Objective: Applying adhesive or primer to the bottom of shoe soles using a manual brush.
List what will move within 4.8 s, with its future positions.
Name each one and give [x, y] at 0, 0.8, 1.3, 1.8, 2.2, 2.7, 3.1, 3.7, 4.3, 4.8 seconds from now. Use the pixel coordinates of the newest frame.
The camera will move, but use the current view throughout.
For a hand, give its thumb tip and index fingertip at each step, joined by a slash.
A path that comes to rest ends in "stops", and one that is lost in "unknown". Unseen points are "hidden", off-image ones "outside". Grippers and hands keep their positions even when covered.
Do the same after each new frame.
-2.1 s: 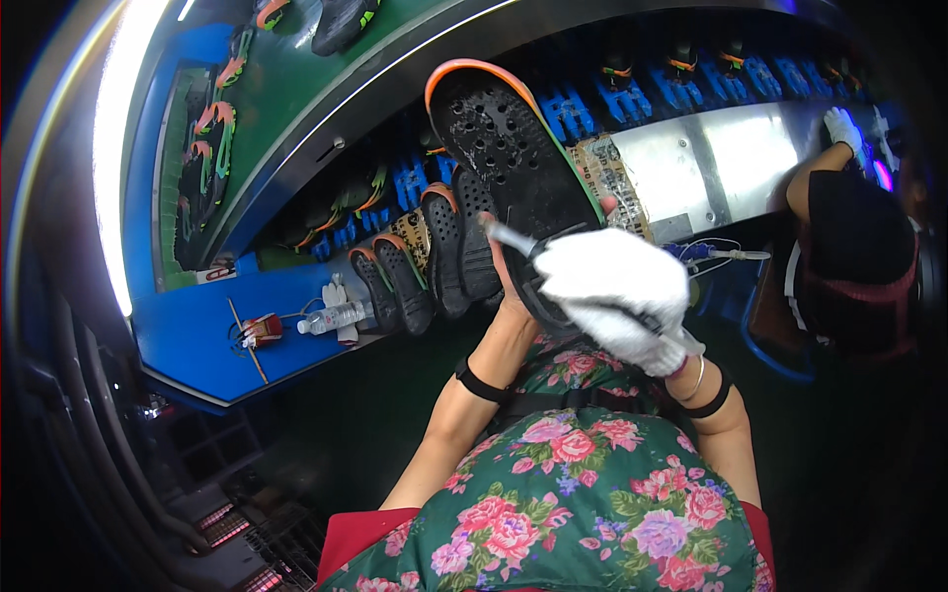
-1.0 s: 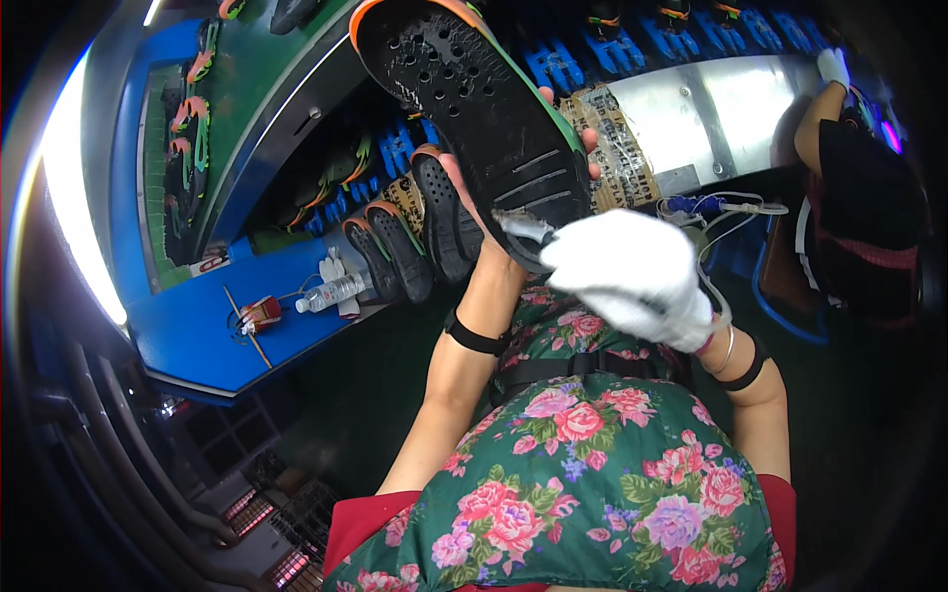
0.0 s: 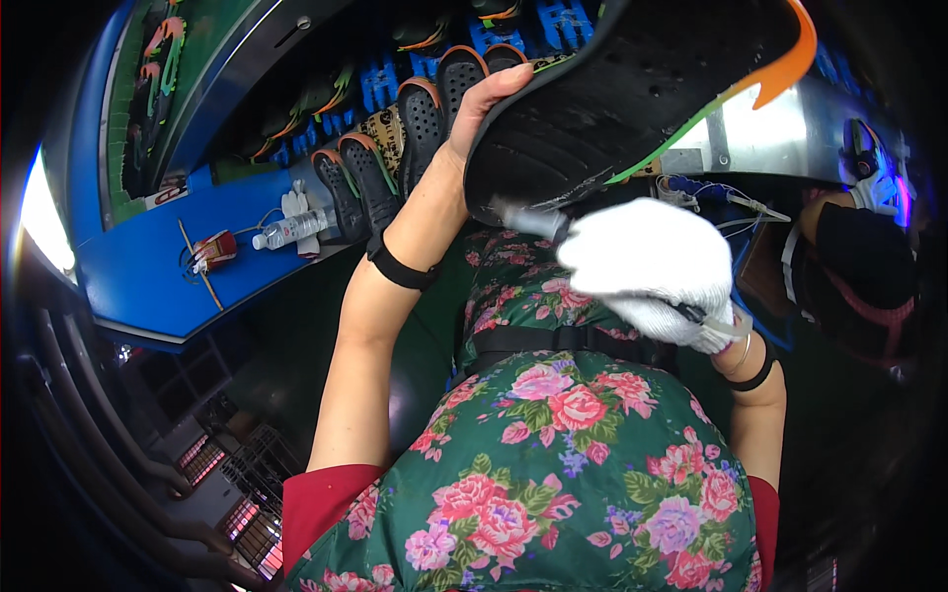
adhesive brush with feed tube: [563, 229] [604, 58] [568, 131] [561, 157] [643, 153] [567, 146] [569, 121] [549, 91] [520, 146] [545, 146]
black sole with orange rim: [630, 89] [543, 118] [186, 74] [173, 46] stops
black sole with orange rim: hidden hidden outside outside [275, 6] [540, 229] [546, 185] [552, 166] [532, 126] [528, 119]
left hand: [510, 61]/[582, 72] [483, 116]/[571, 122] [156, 145]/[199, 52] outside [192, 101]/[184, 100] [463, 107]/[533, 123] [453, 158]/[586, 161] [453, 152]/[563, 112] [463, 152]/[557, 133] [447, 134]/[547, 111]
right hand: [592, 294]/[571, 288] [617, 133]/[605, 121] [594, 149]/[593, 123] [580, 165]/[576, 146] [659, 165]/[662, 149] [594, 182]/[598, 154] [602, 160]/[598, 132] [576, 185]/[559, 146] [568, 205]/[543, 161] [579, 216]/[551, 190]

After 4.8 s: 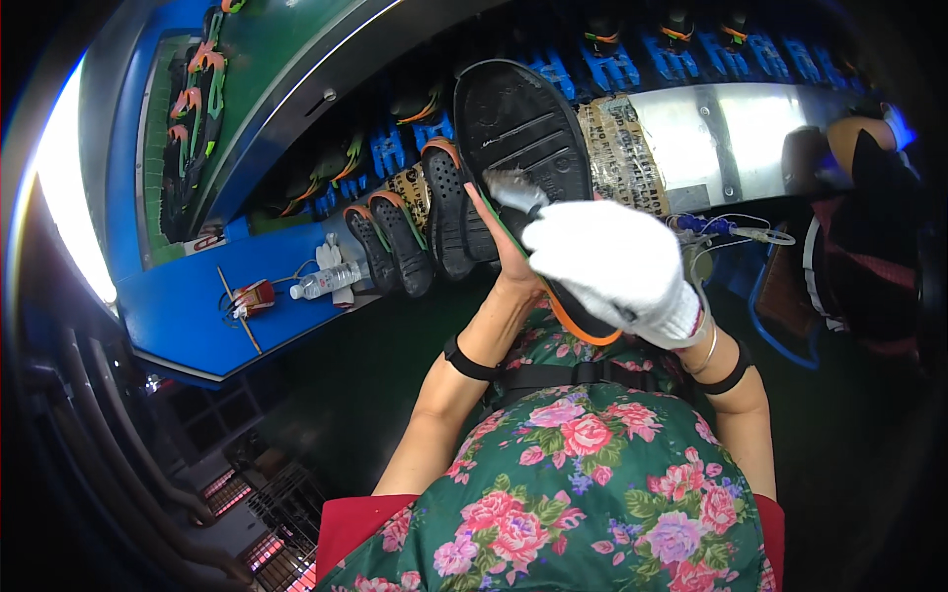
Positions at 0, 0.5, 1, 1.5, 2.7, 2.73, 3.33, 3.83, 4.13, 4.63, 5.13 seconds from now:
adhesive brush with feed tube: [539, 210] [554, 235] [553, 252] [567, 256] [571, 273] [570, 273] [583, 265] [559, 312] [558, 295] [560, 274] [617, 202]
black sole with orange rim: [530, 181] [518, 173] [495, 157] [482, 155] [488, 144] [487, 144] [508, 139] [538, 159] [580, 166] [590, 166] [569, 181]
left hand: [462, 197]/[548, 169] [438, 183]/[566, 160] [405, 182]/[536, 134] [387, 186]/[524, 127] [377, 178]/[523, 115] [379, 177]/[525, 117] [383, 163]/[548, 118] [394, 126]/[586, 102] [448, 108]/[609, 125] [540, 97]/[609, 149] [533, 177]/[577, 182]
right hand: [574, 268]/[545, 248] [583, 285]/[562, 264] [577, 307]/[562, 295] [588, 294]/[587, 284] [595, 308]/[592, 296] [596, 308]/[591, 296] [607, 297]/[606, 289] [599, 337]/[589, 323] [588, 337]/[569, 330] [600, 316]/[581, 310] [628, 242]/[621, 228]

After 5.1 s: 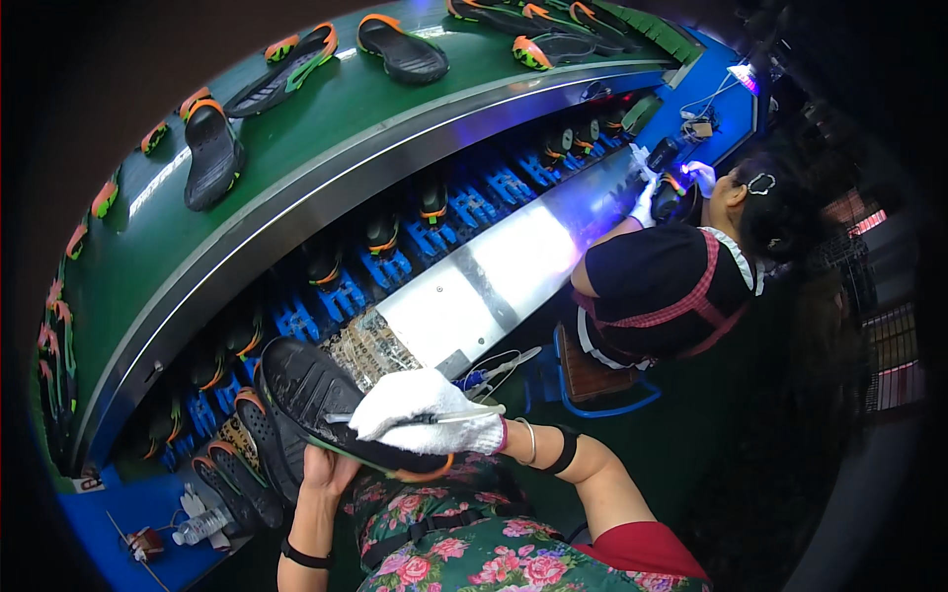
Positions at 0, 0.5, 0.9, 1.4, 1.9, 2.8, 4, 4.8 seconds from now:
adhesive brush with feed tube: [360, 419] [348, 428] [319, 390] [308, 419] [319, 418] [330, 484] [349, 479] [304, 390]
black sole with orange rim: [341, 407] [321, 422] [345, 428] [324, 412] [303, 408] [270, 395] [335, 401] [306, 423]
left hand: [316, 412]/[351, 404] [277, 461]/[314, 419] [313, 445]/[368, 408] [305, 444]/[359, 409] [274, 428]/[335, 379] [247, 410]/[301, 352] [274, 406]/[329, 378] [275, 434]/[326, 411]
right hand: [380, 441]/[369, 435] [378, 459]/[360, 451] [356, 439]/[329, 434] [349, 463]/[316, 455] [350, 452]/[335, 449] [365, 491]/[353, 489] [389, 506]/[368, 508] [337, 418]/[320, 418]

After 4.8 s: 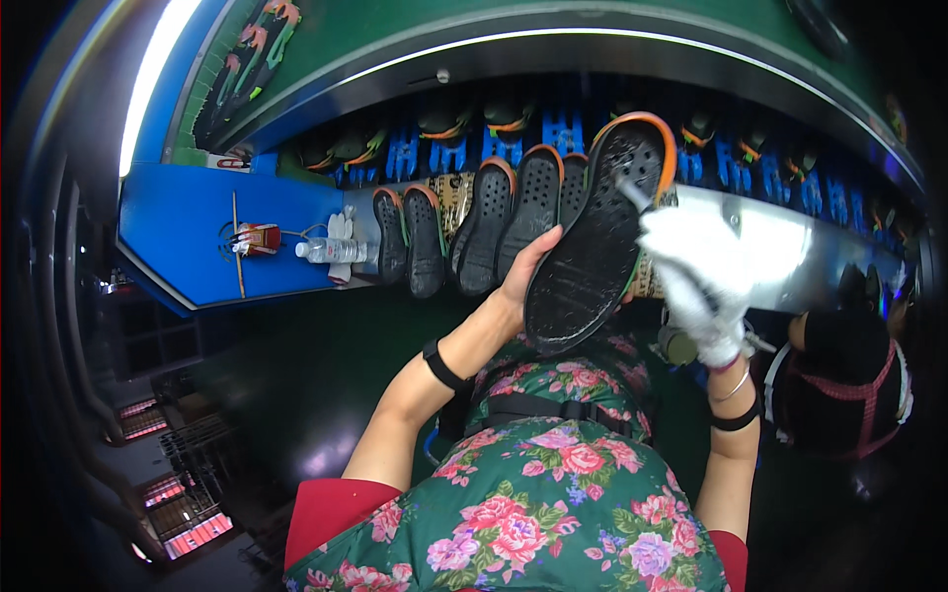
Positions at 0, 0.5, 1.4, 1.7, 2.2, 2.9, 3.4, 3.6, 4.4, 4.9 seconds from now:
adhesive brush with feed tube: [647, 212] [629, 251] [691, 273] [635, 271] [607, 263] [632, 221] [608, 239] [627, 238] [594, 286] [610, 297]
black sole with orange rim: [600, 237] [335, 34] [337, 2] stops
black sole with orange rim: hidden outside [455, 111] [544, 308] [572, 294] [594, 279] [594, 239] [585, 245] [579, 210] [578, 199]
left hand: [544, 219]/[610, 239] [283, 73]/[366, 20] [340, 120]/[341, 101] [523, 183]/[545, 202] [496, 252]/[602, 276] [529, 238]/[605, 237] [531, 235]/[592, 234] [510, 229]/[598, 233] [511, 191]/[622, 219] [478, 182]/[613, 183]
right hand: [652, 261]/[645, 249] [647, 267]/[653, 246] [702, 288]/[709, 277] [658, 298]/[671, 276] [625, 289]/[621, 266] [628, 299]/[623, 263] [610, 301]/[605, 274] [628, 311]/[628, 278] [602, 333]/[597, 310] [612, 350]/[610, 333]

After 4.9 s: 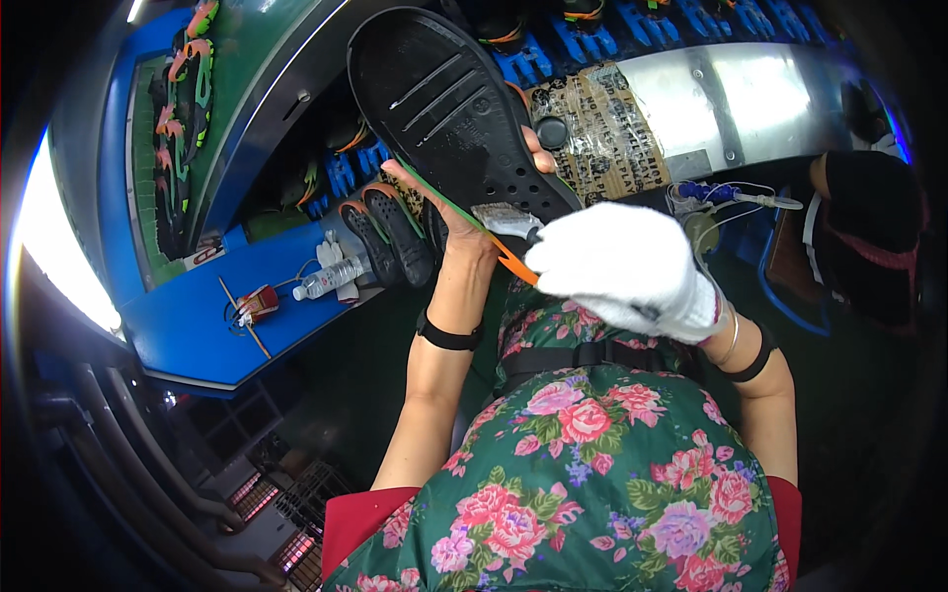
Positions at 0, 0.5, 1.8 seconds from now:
adhesive brush with feed tube: [533, 231] [548, 247] [577, 240]
black sole with orange rim: [462, 141] [451, 131] [462, 114]
left hand: [368, 177]/[497, 102] [346, 189]/[482, 87] [351, 176]/[494, 62]
right hand: [565, 288]/[545, 274] [587, 293]/[580, 281] [602, 283]/[596, 271]

